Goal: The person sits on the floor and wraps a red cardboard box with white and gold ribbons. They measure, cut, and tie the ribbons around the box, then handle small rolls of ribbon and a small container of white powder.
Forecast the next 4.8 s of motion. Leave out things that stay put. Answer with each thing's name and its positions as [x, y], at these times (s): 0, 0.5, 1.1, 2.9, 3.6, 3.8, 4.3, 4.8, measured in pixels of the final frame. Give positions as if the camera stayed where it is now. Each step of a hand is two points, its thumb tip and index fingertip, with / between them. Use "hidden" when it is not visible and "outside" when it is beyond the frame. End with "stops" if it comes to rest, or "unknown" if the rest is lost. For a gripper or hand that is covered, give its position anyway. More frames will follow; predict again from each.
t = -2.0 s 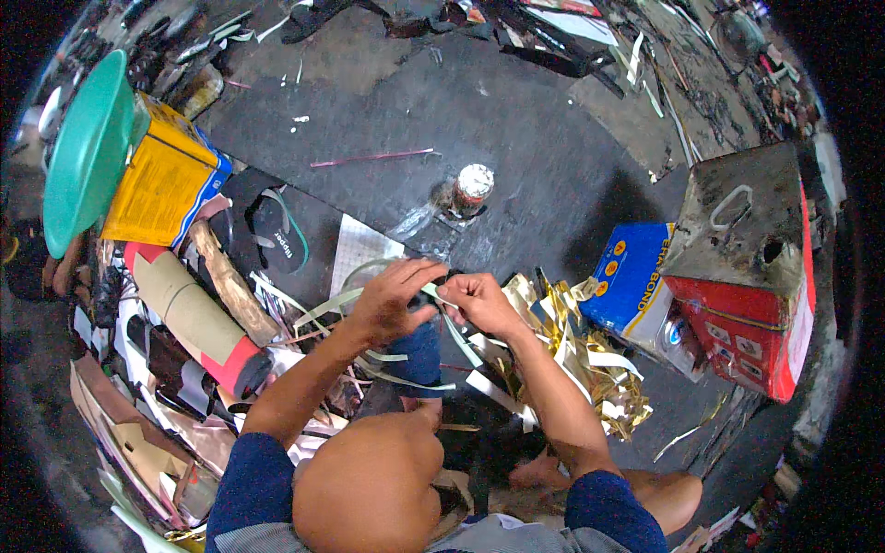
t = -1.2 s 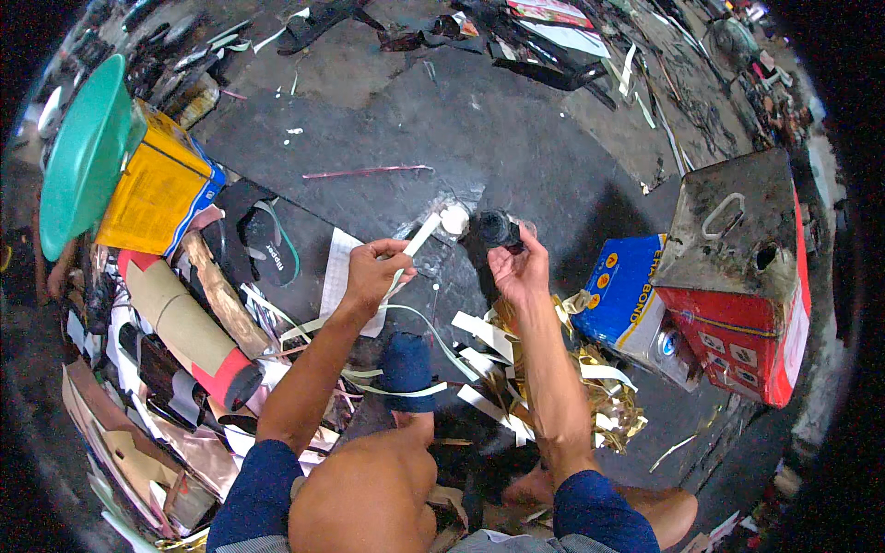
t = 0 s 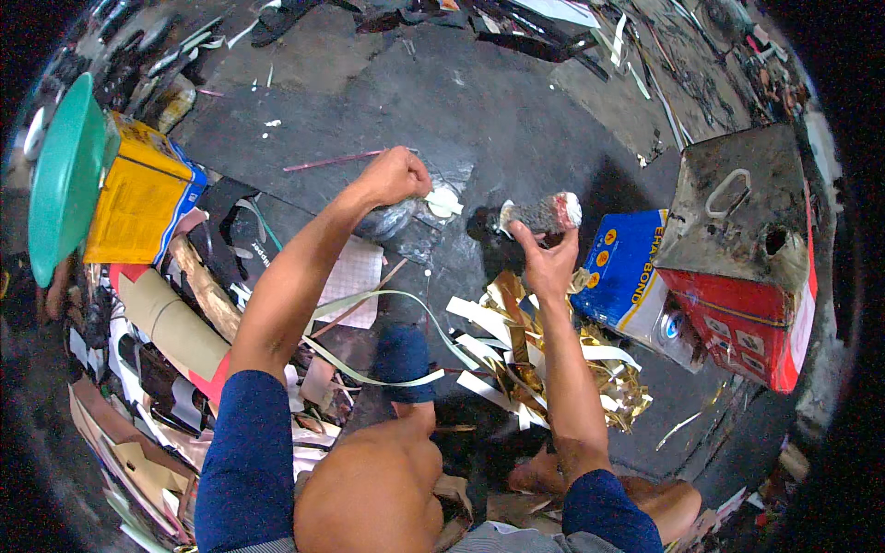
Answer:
small glue bottle with white top: [542, 214] [461, 189] [449, 192] [451, 186] [451, 186] [451, 186] [483, 192] [508, 202]
pale green ribbon strip: [431, 198] [426, 201] [352, 218] hidden [526, 134] stops
pale green ribbon strip: [394, 292] [394, 292] [394, 292] [377, 279] [353, 277] [375, 268] [315, 282] [391, 291]
left hand: [422, 191]/[422, 187] [420, 197]/[421, 190] [454, 212]/[452, 175] [451, 353]/[457, 346] [340, 251]/[345, 237] [376, 238]/[385, 220] [410, 242]/[416, 222] [409, 262]/[421, 231]
right hand: [514, 223]/[548, 208] [439, 210]/[475, 179] [471, 218]/[485, 207] [713, 50]/[729, 60] [433, 236]/[469, 192] [440, 211]/[467, 180] [460, 211]/[494, 181] [476, 220]/[513, 195]

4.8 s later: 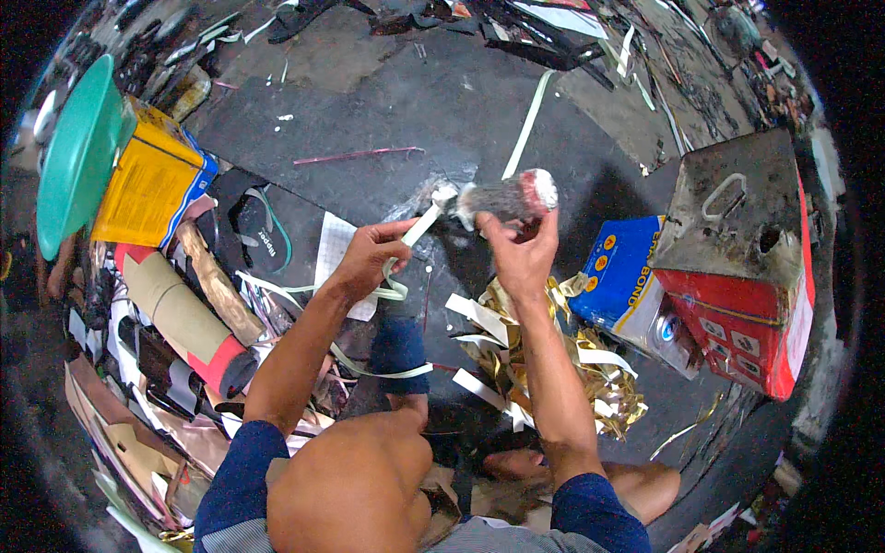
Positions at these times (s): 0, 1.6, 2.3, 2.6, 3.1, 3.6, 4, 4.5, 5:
small glue bottle with white top: [509, 199] [452, 193] [454, 189] [457, 188] [455, 191] [455, 191] [450, 193] [493, 183] [494, 198]
pale green ribbon strip: [391, 283] [384, 196] [487, 198] [598, 148] [636, 54] [562, 147] [547, 148] stops
pale green ribbon strip: [340, 358] [340, 358] [340, 358] [340, 358] [340, 358] [328, 330] [319, 317] [384, 266] [383, 270]
left hand: [411, 256]/[424, 227] [460, 209]/[461, 175] [460, 207]/[462, 174] [461, 204]/[464, 173] [439, 253]/[432, 205] [401, 395]/[400, 380] [389, 325]/[389, 323] [408, 240]/[414, 221] [406, 256]/[423, 228]
right hand: [477, 216]/[514, 193] [469, 217]/[475, 208] [574, 184]/[597, 173] [796, 139]/[767, 97] unknown

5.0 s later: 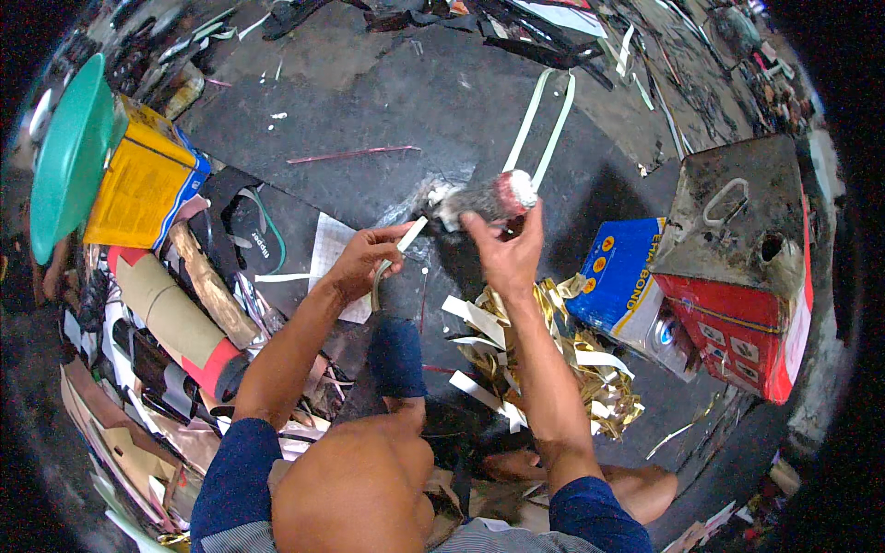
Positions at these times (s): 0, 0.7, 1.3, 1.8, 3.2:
small glue bottle with white top: [491, 200] [493, 183] [449, 190] [448, 187] [457, 189]
pale green ribbon strip: [378, 276] [376, 219] [368, 201] [370, 201] [532, 28]
left hand: [401, 259]/[418, 230] [428, 194]/[429, 186] [452, 212]/[453, 174] [453, 208]/[452, 176] [437, 286]/[426, 241]
right hand: [464, 214]/[502, 194] [469, 197]/[504, 179] [463, 220]/[479, 193] [468, 207]/[484, 202] unknown

